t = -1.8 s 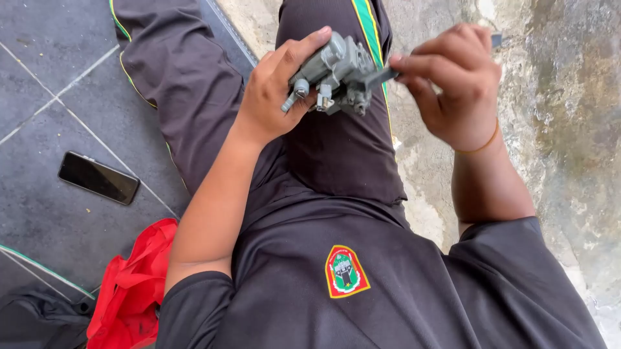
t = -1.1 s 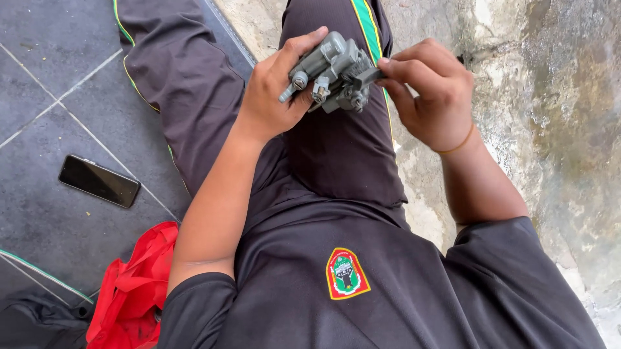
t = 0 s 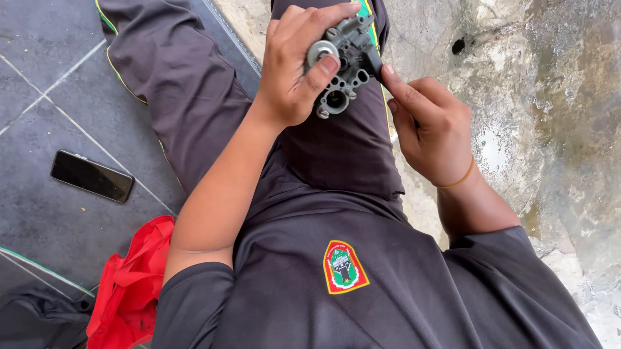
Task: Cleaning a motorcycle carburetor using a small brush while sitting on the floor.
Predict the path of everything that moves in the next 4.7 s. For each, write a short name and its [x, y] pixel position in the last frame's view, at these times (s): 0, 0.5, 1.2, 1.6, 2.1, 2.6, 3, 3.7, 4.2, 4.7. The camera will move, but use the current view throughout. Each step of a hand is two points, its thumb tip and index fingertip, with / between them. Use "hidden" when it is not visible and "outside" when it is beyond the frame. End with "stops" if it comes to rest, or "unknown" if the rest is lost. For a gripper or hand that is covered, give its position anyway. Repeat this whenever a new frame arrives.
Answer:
gray metal carburetor: [340, 66] [338, 65] [350, 77] [346, 75] [348, 76] [341, 79] [344, 82] [348, 87] [350, 96] [360, 94]
small black brush: [400, 101] [402, 104] [425, 57] [433, 43] [417, 43] [499, 11] [411, 68] [424, 43] [431, 81] [456, 77]
left hand: [335, 57]/[358, 12] [316, 58]/[334, 41] [334, 72]/[354, 50] [333, 70]/[359, 46] [341, 65]/[361, 47] [330, 71]/[350, 50] [331, 70]/[354, 48] [324, 74]/[355, 62] [330, 87]/[360, 70] [348, 85]/[369, 68]
right hand: [396, 97]/[386, 72] [394, 107]/[392, 91] [412, 54]/[390, 60] [413, 47]/[406, 51] [388, 60]/[396, 59] [452, 15]/[468, 13] [392, 69]/[389, 71] [398, 58]/[400, 53] [407, 92]/[403, 83] [407, 74]/[422, 78]

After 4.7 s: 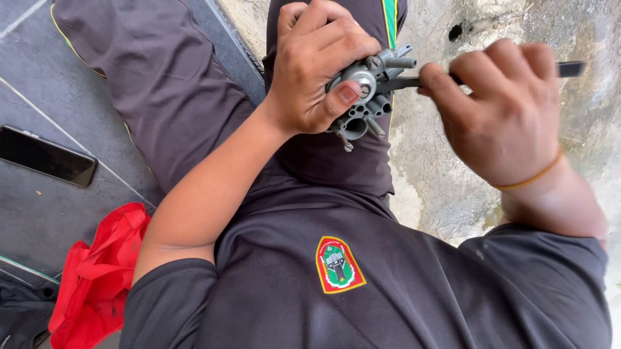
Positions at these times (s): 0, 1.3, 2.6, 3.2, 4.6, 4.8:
gray metal carburetor: [367, 93] [366, 65] [348, 64] [327, 71] [346, 79] [346, 87]
small black brush: [471, 77] [417, 144] [414, 129] [398, 142] [405, 127] [413, 115]
left hand: [357, 86]/[377, 60] [369, 129]/[368, 50] [368, 126]/[307, 3] [345, 137]/[308, 8] [367, 133]/[340, 22] [367, 138]/[348, 34]
right hand: [416, 69]/[432, 74] [419, 155]/[405, 124] [408, 133]/[395, 101] [391, 136]/[369, 123] [405, 123]/[379, 98] [394, 124]/[379, 107]

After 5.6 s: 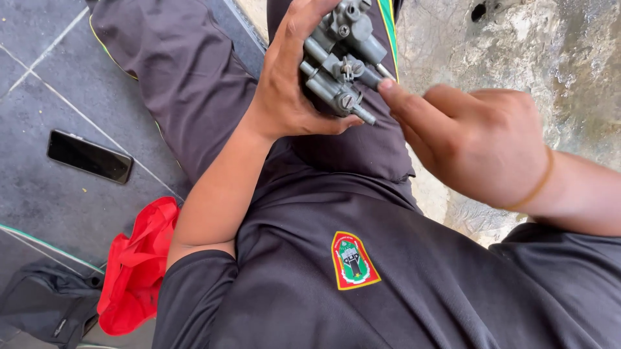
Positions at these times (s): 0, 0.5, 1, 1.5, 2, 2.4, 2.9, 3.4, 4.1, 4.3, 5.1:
gray metal carburetor: [342, 58] [341, 49] [333, 44] [314, 39] [313, 31] [320, 43] [322, 37] [320, 36] [323, 30] [325, 35] [323, 30]
small black brush: [419, 117] [427, 109] [427, 109] [397, 101] [389, 104] [424, 131] [415, 144] [392, 119] [389, 125] [401, 137] [415, 110]
left hand: [367, 114]/[331, 6] [367, 106]/outside [359, 103]/outside [335, 98]/[299, 20] [325, 87]/[307, 12] [335, 103]/[307, 10] [335, 103]/[312, 5] [336, 101]/[311, 7] [344, 102]/outside [348, 105]/outside [345, 97]/outside
right hand: [400, 108]/[387, 89] [418, 105]/[393, 80] [450, 104]/[393, 106] [384, 92]/[360, 80] [369, 84]/[359, 75] [395, 102]/[378, 100] [387, 119]/[381, 106] [380, 99]/[370, 95] [369, 91]/[348, 87] [375, 106]/[362, 104] [391, 119]/[367, 57]

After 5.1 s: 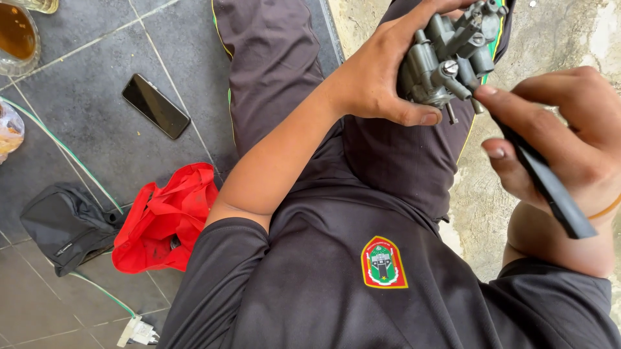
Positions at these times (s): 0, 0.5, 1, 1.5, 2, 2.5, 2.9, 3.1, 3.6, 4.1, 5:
gray metal carburetor: [448, 56] [448, 57] [444, 52] [456, 50] [464, 49] [466, 48] [464, 45] [466, 44] [461, 44] [460, 45] [465, 45]
small black brush: [519, 148] [517, 151] [522, 153] [543, 134] [551, 147] [540, 150] [545, 130] [549, 138] [552, 136] [537, 162] [541, 178]
left hand: [443, 120]/[465, 5] [439, 121]/[457, 11] [433, 118]/[461, 1] [448, 121]/outside [489, 106]/[452, 6] [494, 103]/[455, 8] [495, 98]/[454, 9] [498, 95]/[449, 26] [489, 97]/outside [487, 98]/[455, 2] [489, 106]/outside
right hand: [495, 149]/[484, 90] [479, 133]/[488, 130] [493, 148]/[497, 137] [515, 132]/[519, 111] [546, 120]/[545, 112] [514, 119]/[532, 106] [529, 109]/[538, 91] [539, 115]/[545, 102] [542, 111]/[546, 99] [519, 146]/[531, 128] [516, 163]/[522, 143]

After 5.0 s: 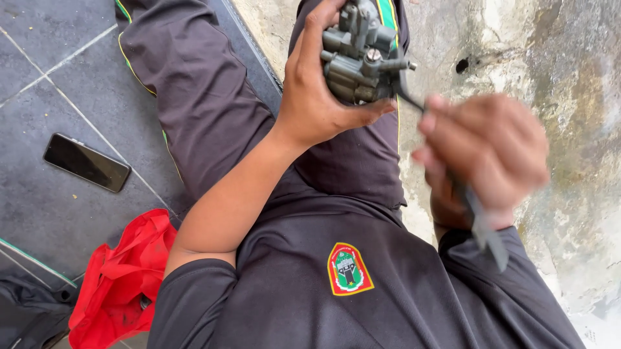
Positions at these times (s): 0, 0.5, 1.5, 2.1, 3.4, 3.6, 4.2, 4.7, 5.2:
small black brush: [448, 161] [437, 166] [439, 133] [431, 152] [422, 158] [425, 167] [426, 171] [426, 124] [433, 142]
left hand: [396, 102]/[342, 6] [383, 96]/outside [389, 110]/[343, 5] [388, 108]/[342, 1] [385, 108]/[339, 5] [381, 103]/outside [387, 108]/[343, 6] [381, 111]/[338, 13] [379, 112]/[339, 14]
right hand: [424, 153]/[426, 133] [403, 163]/[414, 136] [410, 134]/[416, 106] [404, 148]/[415, 123] [407, 162]/[415, 135] [405, 165]/[414, 137] [398, 159]/[401, 124] [403, 113]/[400, 86] [406, 136]/[398, 110]

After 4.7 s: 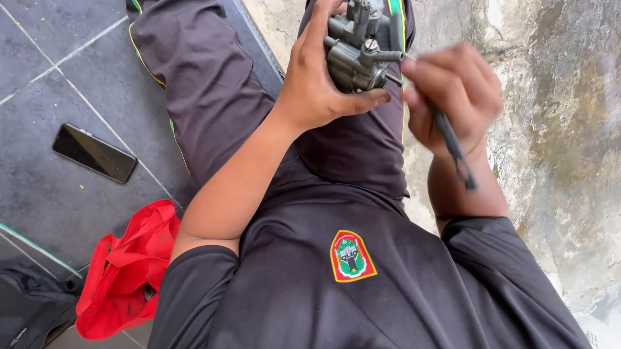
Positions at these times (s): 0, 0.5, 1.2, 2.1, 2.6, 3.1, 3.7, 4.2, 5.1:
small black brush: [432, 104] [438, 122] [435, 144] [431, 138] [424, 133] [419, 147] [425, 108] [428, 117] [442, 114]
left hand: [387, 96]/outside [385, 97]/outside [385, 103]/[349, 1] [380, 90]/outside [384, 99]/outside [383, 100]/outside [386, 100]/outside [384, 98]/outside [383, 101]/outside
right hand: [410, 93]/[407, 68] [412, 116]/[405, 92] [404, 138]/[401, 105] [401, 127]/[397, 98] [396, 123]/[392, 99] [393, 136]/[390, 112] [404, 97]/[398, 74] [400, 103]/[397, 83] [421, 102]/[414, 74]

